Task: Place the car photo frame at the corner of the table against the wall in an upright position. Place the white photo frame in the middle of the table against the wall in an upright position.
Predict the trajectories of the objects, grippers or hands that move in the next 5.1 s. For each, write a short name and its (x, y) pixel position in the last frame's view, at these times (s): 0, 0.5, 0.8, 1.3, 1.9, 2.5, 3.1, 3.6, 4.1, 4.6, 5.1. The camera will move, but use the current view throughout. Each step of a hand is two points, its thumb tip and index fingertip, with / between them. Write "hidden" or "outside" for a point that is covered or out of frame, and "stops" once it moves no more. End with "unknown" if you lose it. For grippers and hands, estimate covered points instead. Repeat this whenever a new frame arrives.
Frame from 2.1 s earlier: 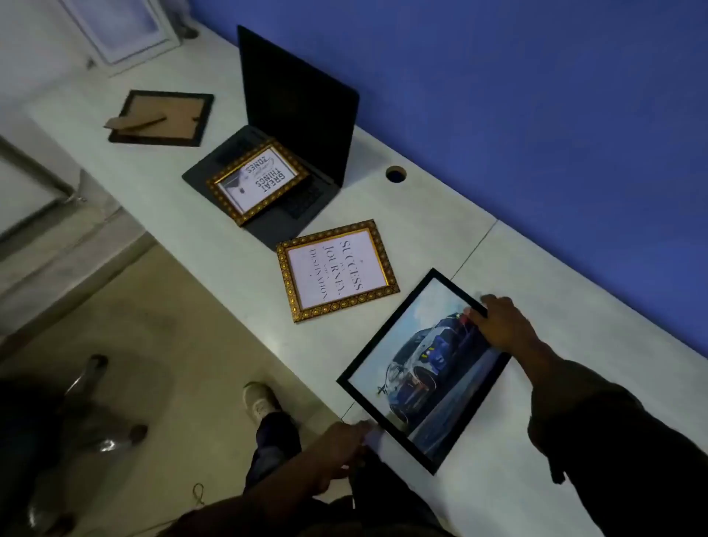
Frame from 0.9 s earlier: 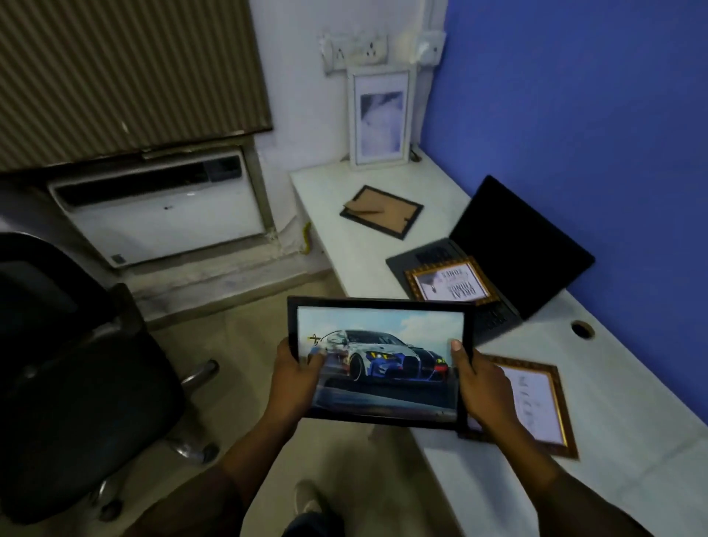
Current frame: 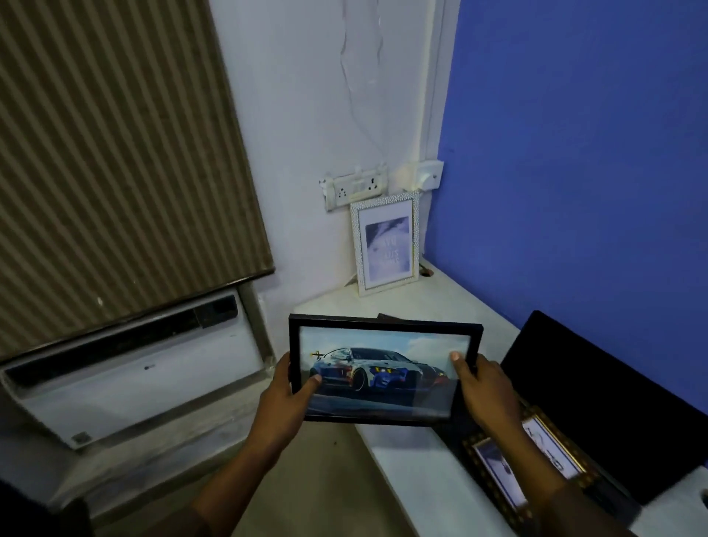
black-framed car photo: (383, 370) (406, 289) (449, 278) (488, 286) (504, 294) (506, 296) (487, 278) stops
white patterned 'Small Steps' photo frame: (387, 244) (387, 244) (387, 244) (387, 244) (387, 244) (387, 244) (387, 244) (387, 244) (384, 252) (390, 249) (407, 258)
left hand: (318, 372)/(303, 347) (364, 265)/(356, 248) (409, 245)/(408, 239) (451, 245)/(452, 245) (467, 249)/(467, 248) (469, 250)/(457, 251) (412, 265)/(401, 265) (351, 252)/(341, 251) (360, 255)/(358, 253) (356, 232)/(359, 234) (374, 218)/(367, 226)
right hand: (456, 347)/(458, 362) (466, 271)/(478, 272) (504, 260)/(511, 268) (524, 269)/(536, 280) (531, 277)/(542, 291) (548, 277)/(565, 295) (453, 267)/(469, 269) (414, 251)/(421, 252) (411, 226)/(416, 221) (417, 229)/(417, 227) (467, 211)/(470, 231)

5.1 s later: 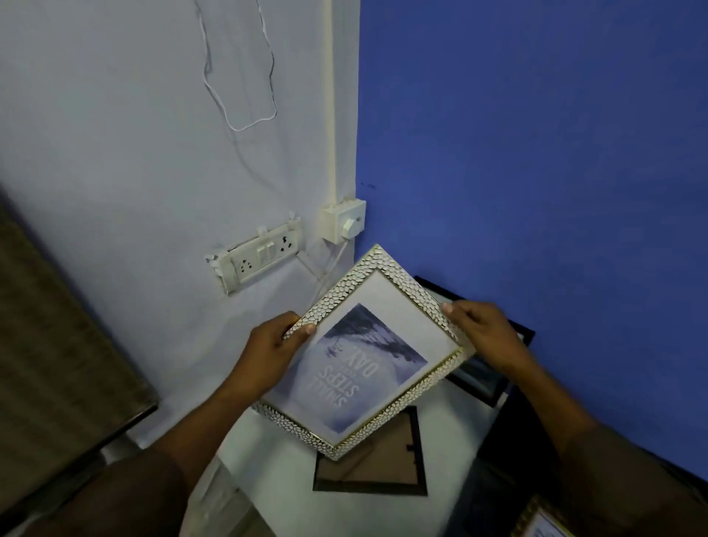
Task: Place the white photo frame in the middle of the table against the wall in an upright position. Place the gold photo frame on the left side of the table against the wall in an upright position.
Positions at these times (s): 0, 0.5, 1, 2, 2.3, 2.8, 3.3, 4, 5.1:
white patterned 'Small Steps' photo frame: (360, 354) (465, 441) (595, 492) outside outside outside outside stops
left hand: (310, 324)/(303, 340) (416, 367)/(409, 370) outside outside outside outside outside outside outside
right hand: (442, 301)/(452, 330) (582, 384)/(569, 423) outside outside outside outside outside outside outside

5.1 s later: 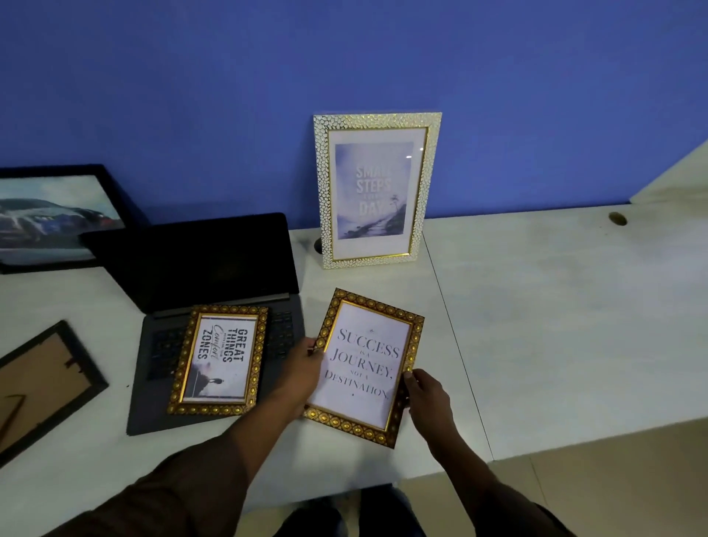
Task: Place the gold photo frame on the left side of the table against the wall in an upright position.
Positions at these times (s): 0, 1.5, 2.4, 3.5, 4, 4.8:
gold 'Success is a Journey' photo frame: (364, 367) outside outside outside outside outside
left hand: (318, 354)/(327, 352) outside outside outside outside outside
right hand: (410, 374)/(400, 390) outside outside outside outside outside

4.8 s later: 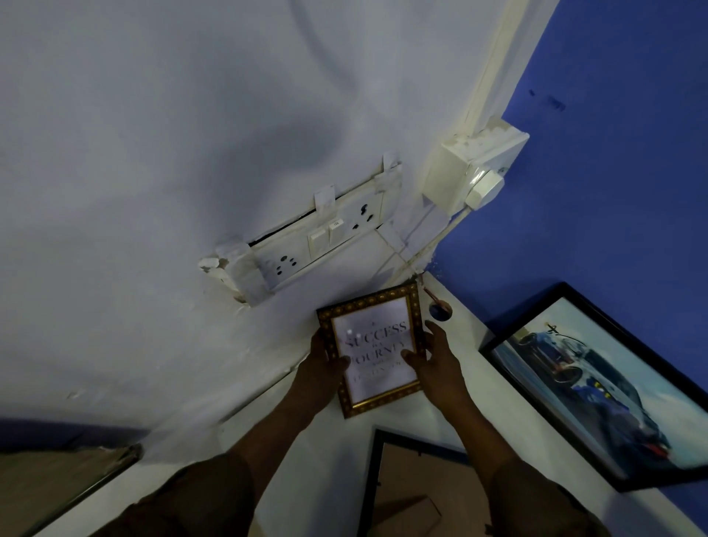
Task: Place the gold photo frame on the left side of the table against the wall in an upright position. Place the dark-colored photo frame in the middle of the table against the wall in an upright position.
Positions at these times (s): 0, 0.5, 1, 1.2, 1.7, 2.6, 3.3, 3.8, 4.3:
gold 'Success is a Journey' photo frame: (374, 349) (355, 333) stops
dark 'Stay Focused' photo frame: (426, 489) (426, 489) (426, 489) (426, 489) (431, 509) (462, 531) outside outside hidden
left hand: (348, 357)/(329, 326) (325, 354)/(314, 332) (329, 368)/(304, 342) (336, 409)/(308, 383) (384, 526)/(355, 495) outside outside outside unknown
right hand: (403, 351)/(424, 321) (392, 344)/(400, 307) (398, 353)/(422, 321) (425, 394)/(446, 367) outside/(498, 517) (523, 533)/outside outside outside unknown

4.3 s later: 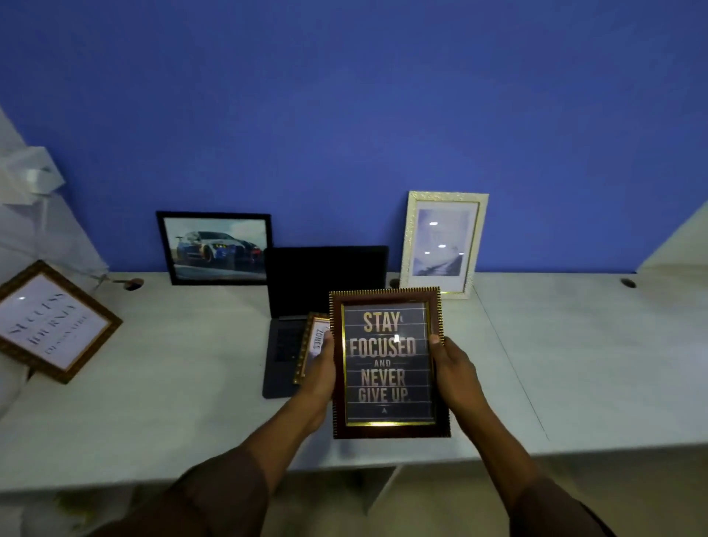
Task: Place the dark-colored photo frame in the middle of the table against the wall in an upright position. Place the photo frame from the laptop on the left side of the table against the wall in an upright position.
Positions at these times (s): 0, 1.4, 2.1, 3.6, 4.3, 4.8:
dark 'Stay Focused' photo frame: (388, 363) (475, 295) (470, 299) (460, 305) stops
gold 'Great Things' photo frame: (315, 347) (315, 347) (315, 347) (315, 347) (333, 348) (321, 356)
left hand: (329, 332)/(349, 347) (446, 281)/(441, 290) (440, 285)/(444, 290) (284, 373)/(281, 377) (318, 333)/(315, 348) (307, 345)/(309, 359)
right hand: (431, 336)/(421, 345) (503, 284)/(490, 307) (491, 298)/(481, 310) (357, 357)/(356, 366) (352, 334)/(355, 339) (339, 333)/(337, 338)

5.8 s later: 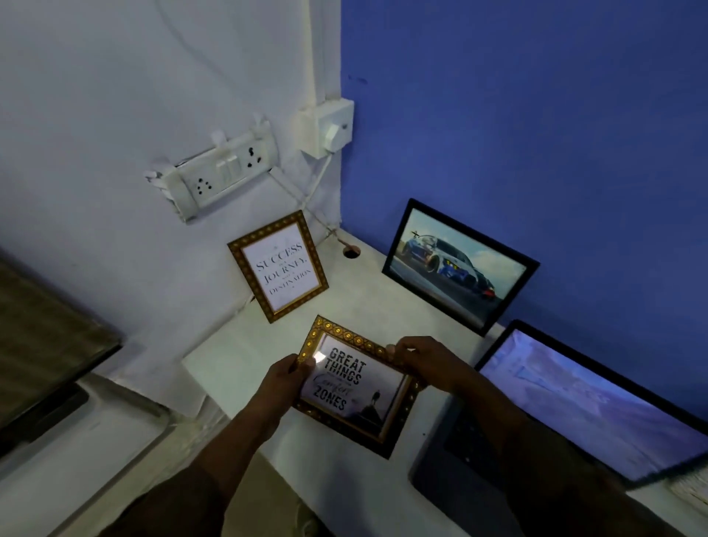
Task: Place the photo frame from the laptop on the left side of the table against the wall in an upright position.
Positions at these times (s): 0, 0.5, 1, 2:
gold 'Great Things' photo frame: (356, 385) (354, 358) (361, 347) (359, 346)
left hand: (311, 357)/(321, 367) (295, 326)/(329, 342) (313, 302)/(347, 324) (307, 313)/(329, 328)
right hand: (386, 346)/(394, 364) (403, 313)/(385, 329) (408, 309)/(393, 324) (401, 320)/(391, 321)

